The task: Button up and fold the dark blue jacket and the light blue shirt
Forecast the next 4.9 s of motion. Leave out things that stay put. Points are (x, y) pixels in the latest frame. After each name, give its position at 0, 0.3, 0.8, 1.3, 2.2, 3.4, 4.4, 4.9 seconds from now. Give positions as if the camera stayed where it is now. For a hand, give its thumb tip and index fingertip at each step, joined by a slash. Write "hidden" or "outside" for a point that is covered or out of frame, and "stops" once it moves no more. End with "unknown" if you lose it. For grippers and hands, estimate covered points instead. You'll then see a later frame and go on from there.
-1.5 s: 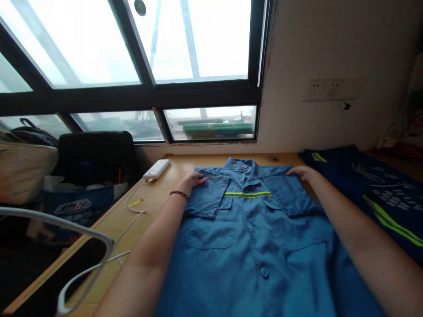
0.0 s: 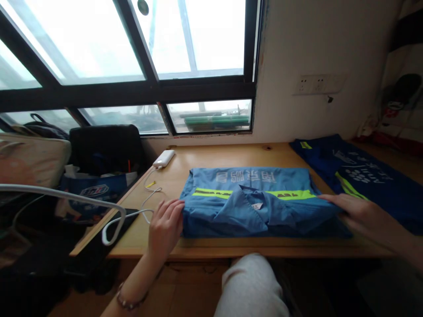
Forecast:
light blue shirt: (254, 199) (253, 202) (255, 205) (258, 214) (251, 187) (249, 178) stops
left hand: (182, 214)/(188, 207) (182, 239)/(181, 225) (190, 226)/(183, 223) (184, 234)/(175, 226) (252, 199)/(253, 188) (240, 181)/(233, 186) (230, 178)/(228, 178) unknown
right hand: (338, 212)/(317, 199) (330, 239)/(319, 222) (326, 232)/(325, 221) (350, 242)/(364, 232) (259, 192)/(254, 184) (261, 174)/(261, 175) (265, 175)/(267, 174) (265, 175)/(265, 173)

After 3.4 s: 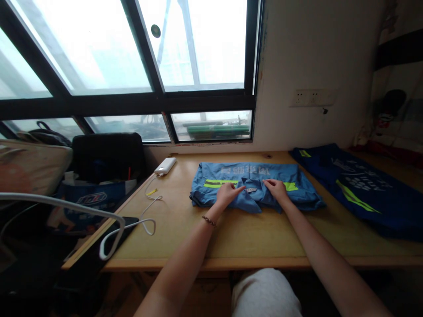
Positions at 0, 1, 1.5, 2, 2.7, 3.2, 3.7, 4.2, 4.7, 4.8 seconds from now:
left hand: (243, 187)/(236, 193) (233, 185)/(231, 184) unknown
right hand: (264, 181)/(263, 182) (268, 182)/(270, 180) (268, 181)/(267, 180) (270, 179)/(271, 179) (247, 195)/(242, 194) (255, 188)/(250, 186) (268, 186)/(267, 182) (255, 194)/(253, 182) (274, 202)/(262, 186) (274, 197)/(263, 185)

